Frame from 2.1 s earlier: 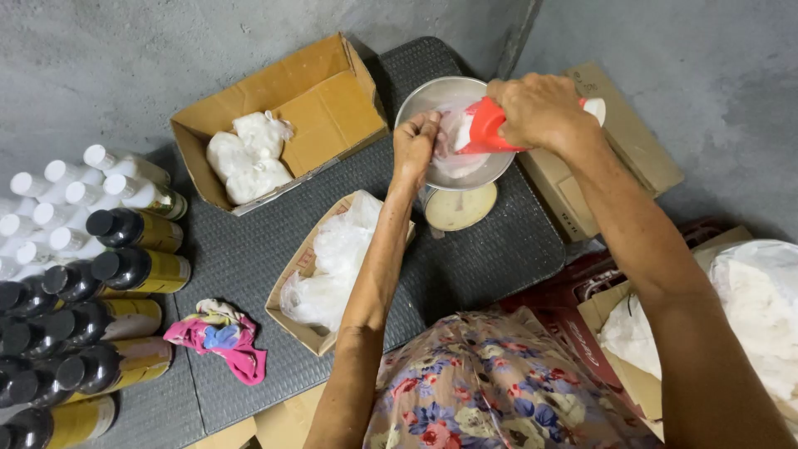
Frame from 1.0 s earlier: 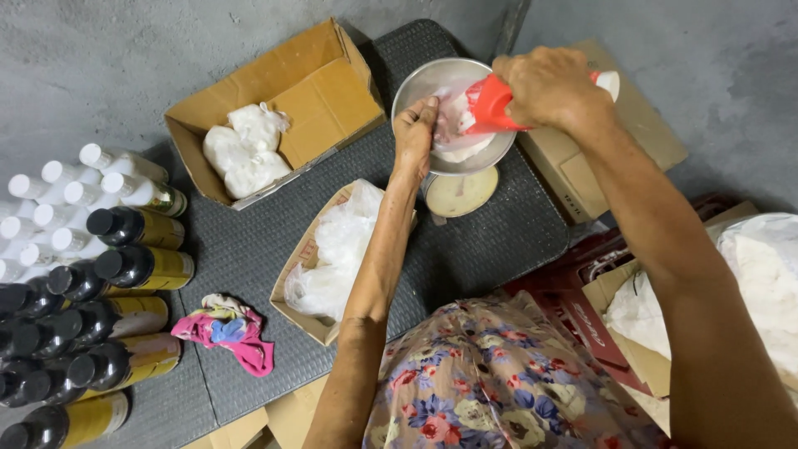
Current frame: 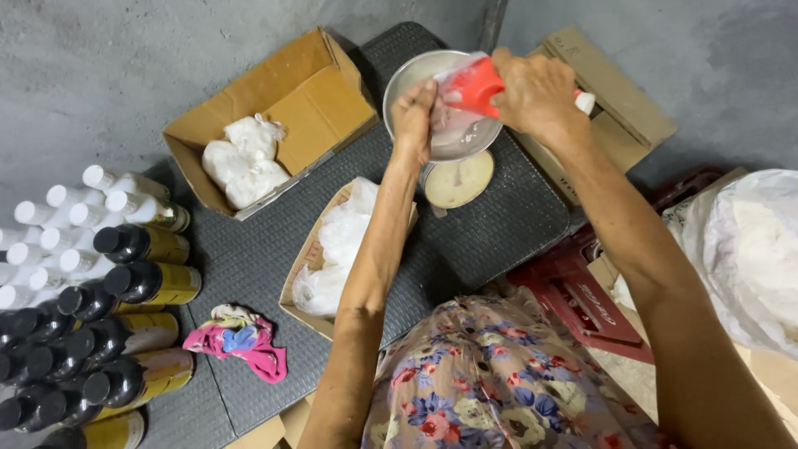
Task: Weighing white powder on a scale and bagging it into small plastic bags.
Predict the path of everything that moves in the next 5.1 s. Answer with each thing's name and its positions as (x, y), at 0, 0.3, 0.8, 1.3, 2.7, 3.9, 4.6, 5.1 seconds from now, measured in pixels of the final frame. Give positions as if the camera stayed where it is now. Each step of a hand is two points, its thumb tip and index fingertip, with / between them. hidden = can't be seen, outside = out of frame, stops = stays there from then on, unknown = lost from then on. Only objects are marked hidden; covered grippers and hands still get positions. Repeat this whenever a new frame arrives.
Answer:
red plastic scoop: (483, 89) (494, 95) (486, 106) (488, 98) (487, 104) (520, 90) outside (771, 248)
small clear plastic bag of white powder: (453, 121) (454, 123) (444, 121) (448, 118) (446, 117) (435, 99) stops
left hand: (431, 83)/(442, 82) (436, 95)/(449, 91) (426, 101)/(432, 96) (433, 101)/(441, 95) (455, 83)/(465, 81) (414, 90)/(396, 64) (700, 192)/(690, 168) (722, 228)/(699, 196)
right hand: (495, 100)/(505, 72) (510, 97)/(511, 73) (503, 109)/(496, 87) (502, 110)/(503, 88) (500, 115)/(498, 90) (537, 114)/(562, 89) outside (786, 263)/outside

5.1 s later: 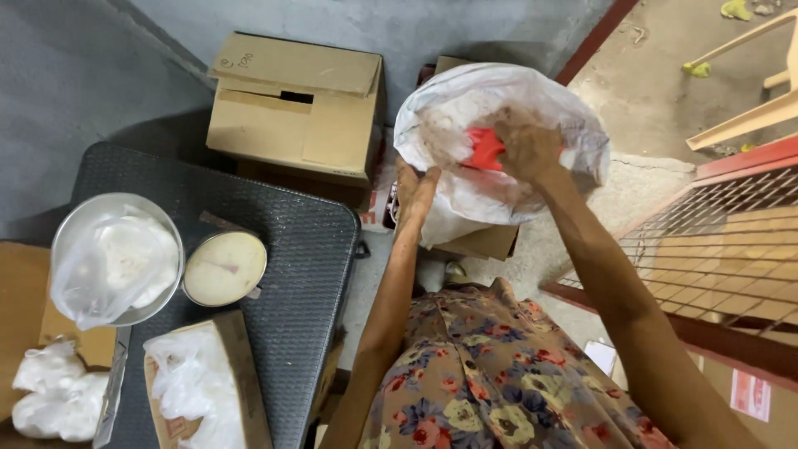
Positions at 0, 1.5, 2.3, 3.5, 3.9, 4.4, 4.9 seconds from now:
red plastic scoop: (486, 148) (513, 107) (195, 235) (104, 259) (116, 245) (429, 147) (449, 145)
small clear plastic bag of white powder: (117, 259) (117, 259) (117, 259) (111, 280) (103, 269) stops
left hand: (437, 168)/(413, 148) (432, 168)/(427, 131) (63, 303)/(26, 311) (56, 270)/(64, 259) (31, 279)/outside (282, 189)/(252, 172) (403, 167)/(383, 148)
right hand: (502, 152)/(504, 140) (542, 129)/(558, 117) (217, 235)/(213, 204) (120, 257)/(105, 242) (152, 248)/(136, 219) (443, 155)/(458, 139) (466, 151)/(466, 130)

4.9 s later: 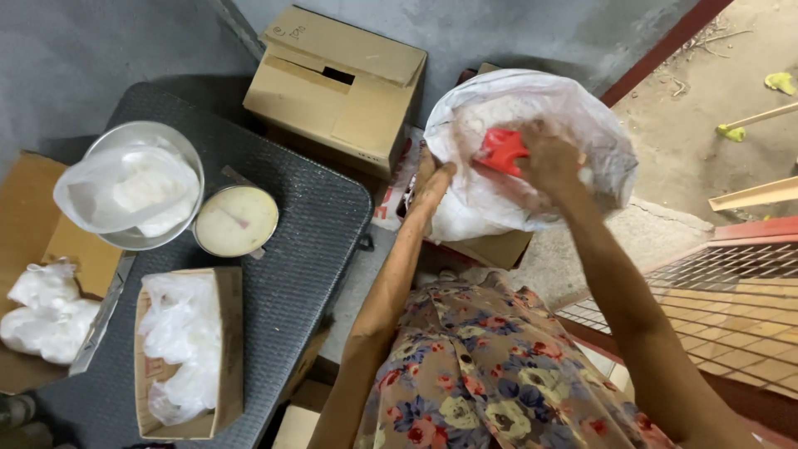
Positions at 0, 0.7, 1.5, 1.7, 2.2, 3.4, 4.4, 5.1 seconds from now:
red plastic scoop: (503, 151) (511, 158) (504, 169) (504, 166) (506, 156) (467, 141) (111, 238) (115, 227)
small clear plastic bag of white powder: (135, 190) (135, 190) (135, 190) (135, 190) (135, 190) (135, 190) (127, 239) (131, 231)
left hand: (453, 165)/(433, 143) (436, 149)/(448, 147) (441, 164)/(448, 164) (446, 170)/(452, 166) (451, 151)/(455, 152) (424, 192)/(400, 168) (83, 240)/(94, 229) (80, 237)/(80, 223)
right hand: (519, 160)/(524, 138) (521, 169)/(525, 148) (511, 181)/(523, 162) (511, 179)/(521, 158) (514, 171)/(525, 154) (498, 152)/(509, 139) (132, 242)/(114, 219) (130, 230)/(113, 213)

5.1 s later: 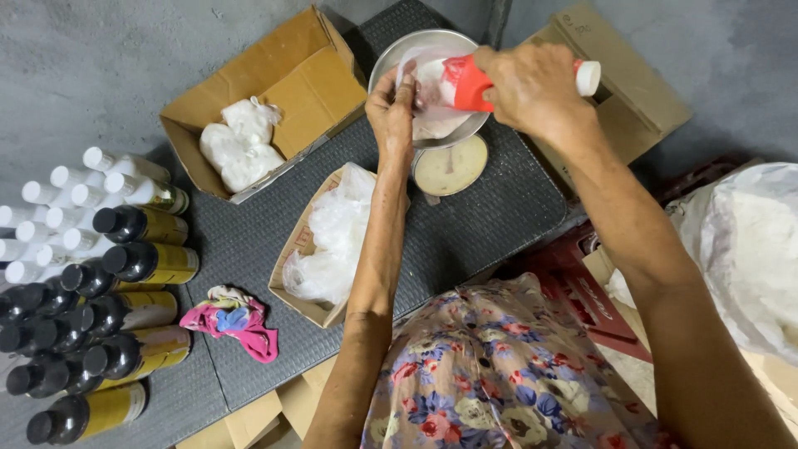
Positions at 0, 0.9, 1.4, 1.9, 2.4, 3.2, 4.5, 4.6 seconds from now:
red plastic scoop: (474, 84) (780, 131) outside (764, 204) (796, 222) outside outside outside
small clear plastic bag of white powder: (431, 97) (434, 70) stops
left hand: (410, 77)/(414, 65) (546, 114)/(523, 90) (711, 196)/(698, 170) (706, 205)/(689, 171) (712, 205)/(695, 179) (758, 201)/(755, 182) (728, 203)/(724, 180) (720, 204)/(720, 182)
right hand: (481, 94)/(485, 70) outside outside (764, 216)/(787, 195) outside outside outside outside

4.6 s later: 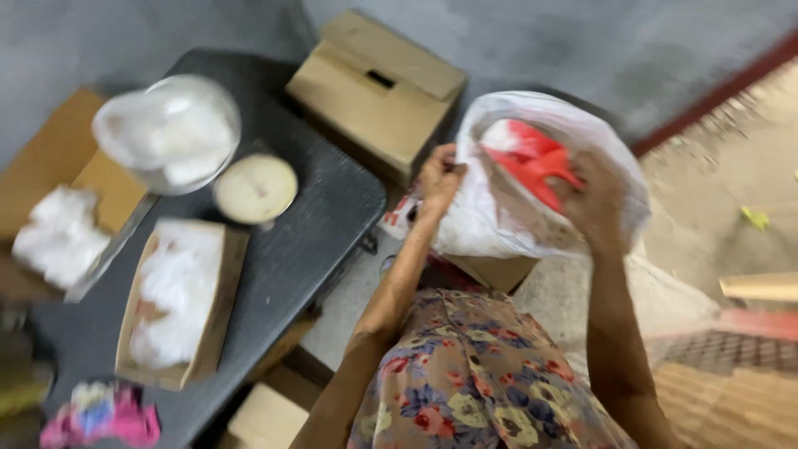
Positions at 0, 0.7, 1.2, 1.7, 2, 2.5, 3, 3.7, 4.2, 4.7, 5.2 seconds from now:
red plastic scoop: (534, 162) (327, 159) (122, 154) (79, 154) (58, 150) (321, 121) (530, 156) (484, 180) (439, 223) stops
small clear plastic bag of white powder: (168, 132) (168, 132) (165, 145) (200, 144) (196, 142) (191, 136) (191, 136) (191, 136) (191, 136) (216, 153) (214, 156)
left hand: (465, 166)/(457, 148) (315, 183)/(311, 177) (113, 162)/(87, 162) (121, 156)/(115, 147) (96, 158)/(78, 147) (262, 145)/(260, 145) (516, 150)/(513, 119) (468, 166)/(460, 142) (257, 195)/(237, 187) (120, 186)/(92, 185) (66, 166)/(69, 159)
right hand: (547, 178)/(568, 165) (378, 150)/(387, 136) (192, 144)/(189, 119) (163, 153)/(155, 129) (161, 144)/(157, 121) (383, 138)/(392, 123) (561, 147)/(573, 129) (493, 149)/(487, 142) (304, 169)/(297, 157) (156, 150)/(156, 107) (146, 126)/(140, 121)

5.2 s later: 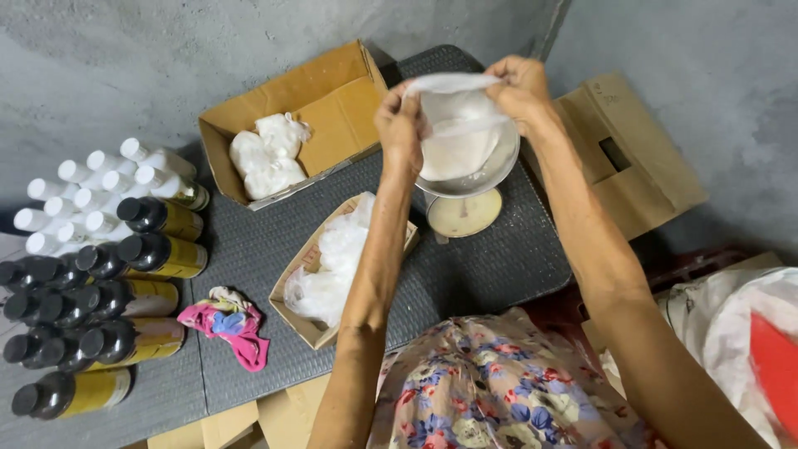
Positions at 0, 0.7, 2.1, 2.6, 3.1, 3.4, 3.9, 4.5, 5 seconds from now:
small clear plastic bag of white powder: (458, 131) (478, 113) (485, 151) (490, 159) (493, 165) (495, 161) (489, 163) (514, 131) (483, 175)
left hand: (414, 91)/(420, 86) (427, 58)/(426, 48) (503, 170)/(474, 153) (499, 150)/(494, 144) (502, 167)/(497, 146) (485, 159)/(493, 144) (505, 166)/(503, 148) (526, 132)/(526, 127) (497, 160)/(489, 161)
right hand: (484, 86)/(484, 79) (555, 113)/(560, 50) (468, 129)/(471, 120) (477, 121)/(471, 112) (621, 63)/(613, 65) (631, 61)/(635, 48) (526, 130)/(521, 144) (505, 205)/(503, 221) (512, 139)/(510, 142)

